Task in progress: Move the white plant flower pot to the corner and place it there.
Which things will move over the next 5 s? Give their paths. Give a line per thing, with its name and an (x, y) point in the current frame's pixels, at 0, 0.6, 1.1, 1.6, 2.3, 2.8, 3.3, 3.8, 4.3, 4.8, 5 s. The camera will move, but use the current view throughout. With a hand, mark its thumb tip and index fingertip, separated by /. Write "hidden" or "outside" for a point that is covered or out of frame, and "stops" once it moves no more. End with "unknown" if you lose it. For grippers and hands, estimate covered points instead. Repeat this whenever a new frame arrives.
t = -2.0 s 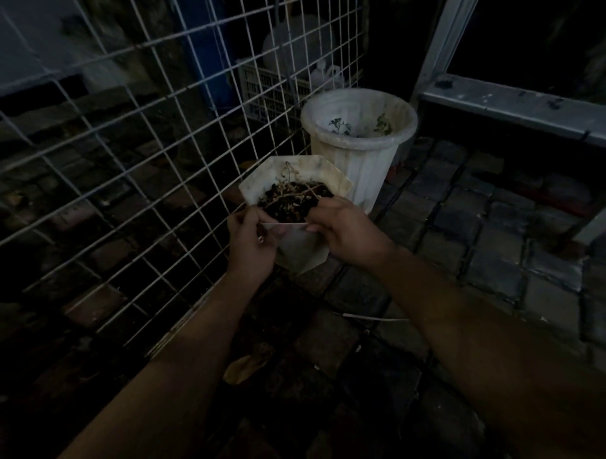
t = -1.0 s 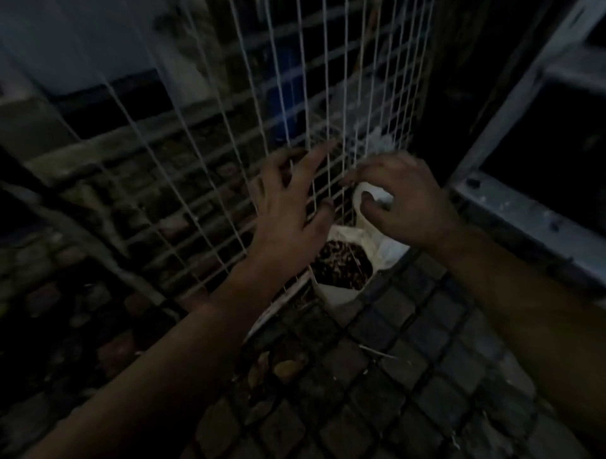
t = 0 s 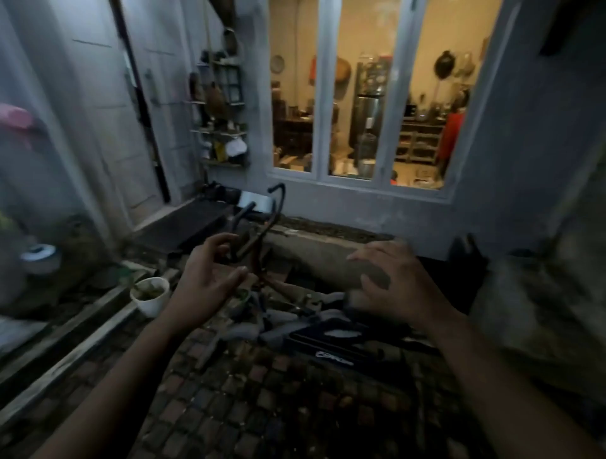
round white pot with snake plant: (151, 296) (151, 296) (151, 296) (151, 296) (151, 296) (151, 296) (152, 294) (144, 299) (142, 305) stops
left hand: (243, 270)/(236, 239) (249, 223)/(231, 213) (235, 230)/(235, 229) (238, 239)/(236, 237) (134, 231)/(133, 224) (135, 293)/(132, 287) (136, 311)/(142, 302) (134, 313)/(125, 304) (138, 321)/(120, 316) (144, 322)/(117, 318) (145, 323)/(118, 318)
right hand: (363, 279)/(350, 262) (260, 223)/(252, 217) (238, 209)/(241, 220) (235, 212)/(246, 218) (155, 213)/(153, 208) (156, 278)/(154, 274) (163, 296)/(164, 294) (141, 305)/(145, 305) (125, 316)/(128, 314) (144, 299)/(146, 294) (149, 304)/(160, 295)

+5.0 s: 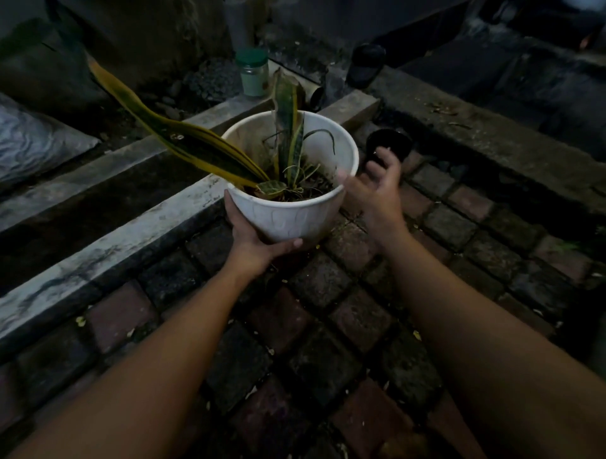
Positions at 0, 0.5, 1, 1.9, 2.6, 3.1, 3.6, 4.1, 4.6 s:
round white pot with snake plant: (289, 178) (288, 177) (289, 177) (286, 109) hidden hidden hidden hidden hidden
left hand: (303, 243)/(223, 189) (294, 247)/(235, 203) (296, 251)/(238, 215) (292, 172)/(202, 114) unknown
right hand: (335, 175)/(372, 152) (306, 242)/(342, 194) (305, 242)/(337, 192) (309, 156)/(349, 127) unknown

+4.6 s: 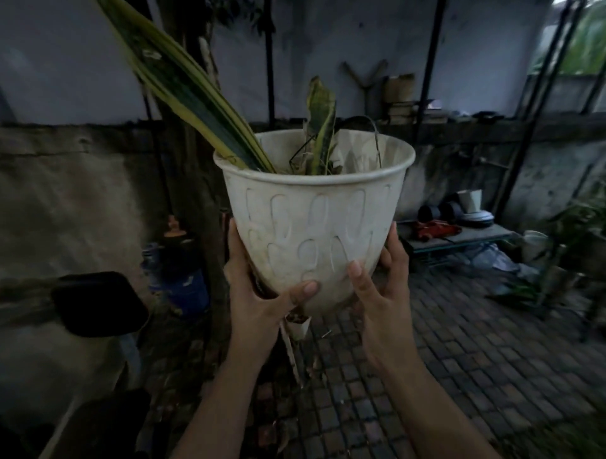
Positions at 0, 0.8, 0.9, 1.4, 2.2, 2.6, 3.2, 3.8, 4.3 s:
round white pot with snake plant: (314, 213) (366, 181) (360, 183) (353, 198) (327, 286) (317, 330) (309, 347) (307, 351) (315, 347)
left hand: (322, 286)/(237, 216) (371, 210)/(326, 194) (366, 212)/(323, 197) (364, 216)/(327, 213) (343, 298)/(316, 300) (330, 341)/(308, 340) (323, 357)/(300, 361) (322, 369)/(304, 374) (318, 357)/(305, 357)
right hand: (349, 265)/(389, 221) (381, 206)/(397, 188) (376, 206)/(389, 190) (372, 212)/(373, 201) (346, 289)/(335, 282) (332, 337)/(326, 325) (326, 358)/(316, 342) (324, 353)/(317, 343) (318, 335)/(310, 329)

